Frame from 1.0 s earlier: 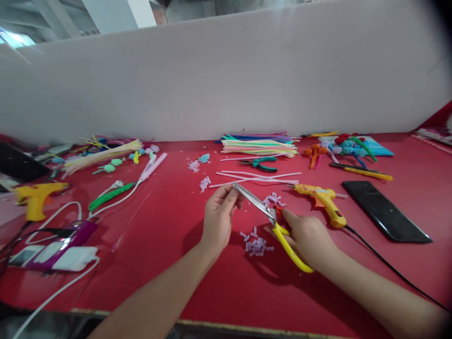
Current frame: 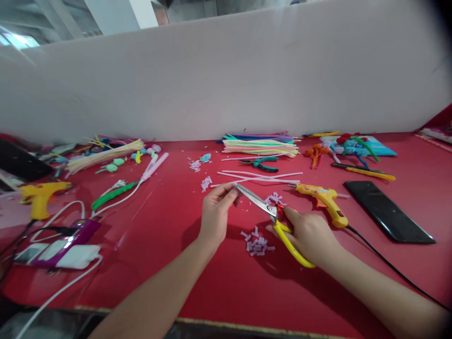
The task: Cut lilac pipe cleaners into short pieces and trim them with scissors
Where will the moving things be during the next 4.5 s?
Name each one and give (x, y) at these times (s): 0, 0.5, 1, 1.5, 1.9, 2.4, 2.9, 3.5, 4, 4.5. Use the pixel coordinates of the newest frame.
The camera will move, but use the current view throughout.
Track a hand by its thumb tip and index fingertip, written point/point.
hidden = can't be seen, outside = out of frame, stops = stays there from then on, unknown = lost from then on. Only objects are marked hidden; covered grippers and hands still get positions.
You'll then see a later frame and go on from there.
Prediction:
yellow-handled scissors: (275, 218) (275, 219) (275, 219) (275, 221) (276, 220) (279, 216) (285, 206) (283, 202) stops
short lilac pipe cleaner piece: (235, 186) (234, 185) (234, 184) (236, 186) (235, 186) (237, 186) (256, 203) (253, 201) (216, 181) hidden
left hand: (237, 192)/(240, 190) (235, 191)/(239, 190) (236, 190)/(238, 188) (239, 192)/(241, 188) (239, 192)/(241, 188) (239, 192)/(241, 192) (257, 205)/(259, 209) (250, 205)/(253, 201) (235, 195)/(234, 192) (242, 231)/(247, 235)
right hand: (273, 226)/(289, 226) (274, 226)/(288, 227) (273, 228)/(289, 226) (274, 226)/(287, 226) (274, 227)/(288, 227) (275, 224)/(289, 225) (283, 211)/(295, 214) (281, 209)/(293, 211) stops

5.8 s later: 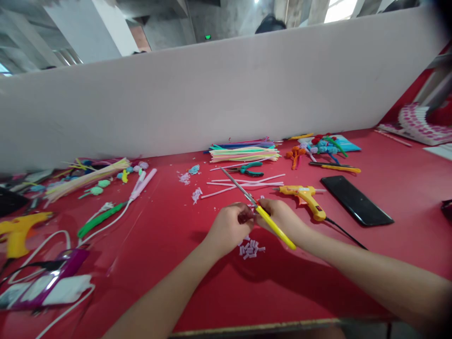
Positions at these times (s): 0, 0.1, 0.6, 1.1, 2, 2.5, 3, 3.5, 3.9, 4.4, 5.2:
yellow-handled scissors: (257, 206) (259, 206) (268, 212) (271, 222) (272, 226) (270, 222) (277, 215) (277, 220) (276, 217) (269, 223) (270, 225)
short lilac pipe cleaner piece: (252, 214) (253, 213) (243, 205) (232, 199) (230, 200) (224, 197) (246, 208) (265, 230) (265, 227) (230, 198) (229, 199)
left hand: (251, 222)/(254, 222) (253, 221)/(256, 222) (246, 210)/(245, 211) (234, 203)/(235, 202) (233, 204)/(235, 202) (225, 201)/(226, 199) (245, 211)/(246, 214) (267, 233)/(265, 236) (263, 229)/(266, 231) (232, 203)/(232, 200) (232, 203)/(233, 201)
right hand: (257, 218)/(261, 220) (257, 217)/(262, 219) (264, 219)/(274, 218) (269, 229)/(280, 224) (272, 233)/(281, 226) (268, 227)/(280, 226) (267, 220)/(272, 222) (272, 230)/(272, 230) (270, 226)/(275, 229) (268, 229)/(280, 225) (268, 230)/(281, 228)

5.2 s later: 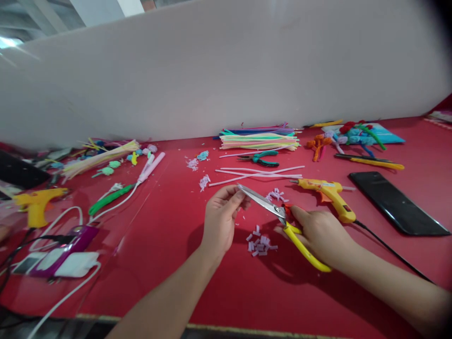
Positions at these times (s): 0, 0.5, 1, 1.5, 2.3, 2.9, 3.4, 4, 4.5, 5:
yellow-handled scissors: (285, 221) (285, 220) (298, 211) (296, 214) (280, 219) (280, 219) (281, 219) (280, 218) (280, 215) (294, 213)
short lilac pipe cleaner piece: (240, 188) (240, 188) (275, 217) (279, 225) (238, 190) (238, 188) (238, 189) (237, 189) (236, 187) (266, 205)
left hand: (243, 194)/(244, 192) (242, 193)/(243, 192) (274, 217)/(276, 221) (280, 228)/(280, 232) (242, 196)/(241, 196) (241, 195)/(242, 194) (241, 195)/(241, 193) (241, 195)/(240, 193) (238, 192)/(238, 190) (267, 210)/(269, 214)
right hand: (282, 227)/(297, 225) (282, 225)/(297, 226) (283, 218)/(286, 220) (284, 223)/(291, 226) (280, 226)/(294, 223) (281, 226)/(294, 224) (281, 226)/(295, 226) (280, 226)/(295, 224) (278, 221)/(292, 219) (280, 218)/(284, 221)

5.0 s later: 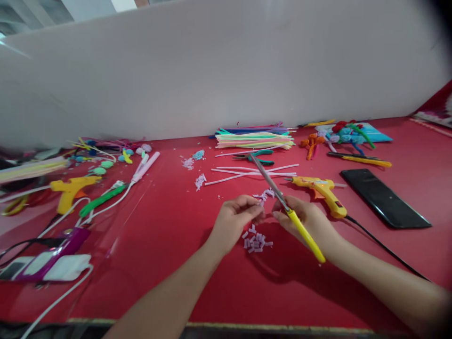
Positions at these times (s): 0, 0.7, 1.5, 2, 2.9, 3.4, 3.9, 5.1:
yellow-handled scissors: (288, 210) (286, 215) (274, 216) (274, 216) (283, 202) (281, 205) (283, 214) (282, 212)
short lilac pipe cleaner piece: (261, 202) (272, 221) (232, 187) (231, 186) hidden hidden hidden hidden
left hand: (262, 207)/(264, 212) (273, 224)/(274, 226) (235, 192)/(234, 189) (235, 193)/(234, 188) (251, 211)/(255, 213) (257, 219)/(256, 222) (261, 217)/(257, 224) (255, 202)/(253, 203)
right hand: (275, 215)/(279, 218) (277, 221)/(280, 225) (274, 222)/(286, 221) (274, 223)/(286, 222) (280, 208)/(296, 208) (279, 213)/(294, 214) (280, 224)/(282, 225) (276, 223)/(286, 221)

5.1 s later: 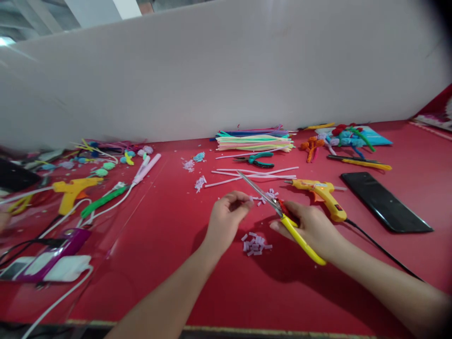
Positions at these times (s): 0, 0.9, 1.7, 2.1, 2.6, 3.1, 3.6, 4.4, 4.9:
yellow-handled scissors: (282, 215) (280, 211) (278, 211) (277, 211) (276, 212) (295, 207) (290, 219) (295, 220) (304, 210)
short lilac pipe cleaner piece: hidden hidden hidden hidden hidden (270, 207) (278, 215) (281, 223) (284, 213)
short lilac pipe cleaner piece: (251, 199) (241, 217) stops
left hand: (254, 205)/(252, 206) (215, 192)/(218, 190) (207, 173)/(208, 175) (205, 174)/(206, 172) (208, 175)/(206, 177) (268, 207)/(261, 205) (282, 219)/(270, 213) (282, 225)/(279, 233) (212, 193)/(210, 190)
right hand: (276, 226)/(286, 224) (278, 217)/(289, 216) (279, 217)/(290, 216) (279, 218)/(290, 216) (280, 219)/(289, 215) (286, 219)/(284, 218) (285, 226)/(291, 226) (289, 230)/(291, 231) (293, 217)/(294, 217)

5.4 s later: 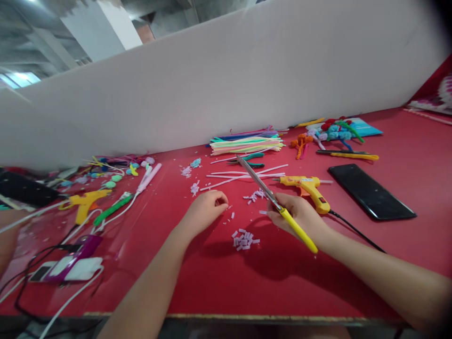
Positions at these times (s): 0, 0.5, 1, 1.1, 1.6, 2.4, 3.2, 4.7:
yellow-handled scissors: (280, 209) (279, 212) (280, 212) (279, 212) (279, 211) (273, 217) (267, 213) (262, 218)
short lilac pipe cleaner piece: (263, 213) (263, 214) (263, 214) (263, 214) (263, 213) (259, 219) (231, 198) (216, 192)
short lilac pipe cleaner piece: (232, 216) (231, 216) (235, 220) (239, 227) hidden hidden hidden hidden
left hand: (226, 206)/(228, 206) (229, 217)/(226, 210) (236, 220)/(237, 223) (238, 223)/(239, 223) (229, 203)/(227, 200) (253, 219)/(256, 217) (229, 200)/(229, 198) (217, 197)/(218, 196)
right hand: (272, 215)/(274, 216) (271, 216)/(273, 217) (270, 217)/(273, 217) (270, 217)/(273, 217) (270, 216)/(272, 217) (270, 222)/(272, 223) (266, 220)/(274, 215) (259, 228)/(272, 220)

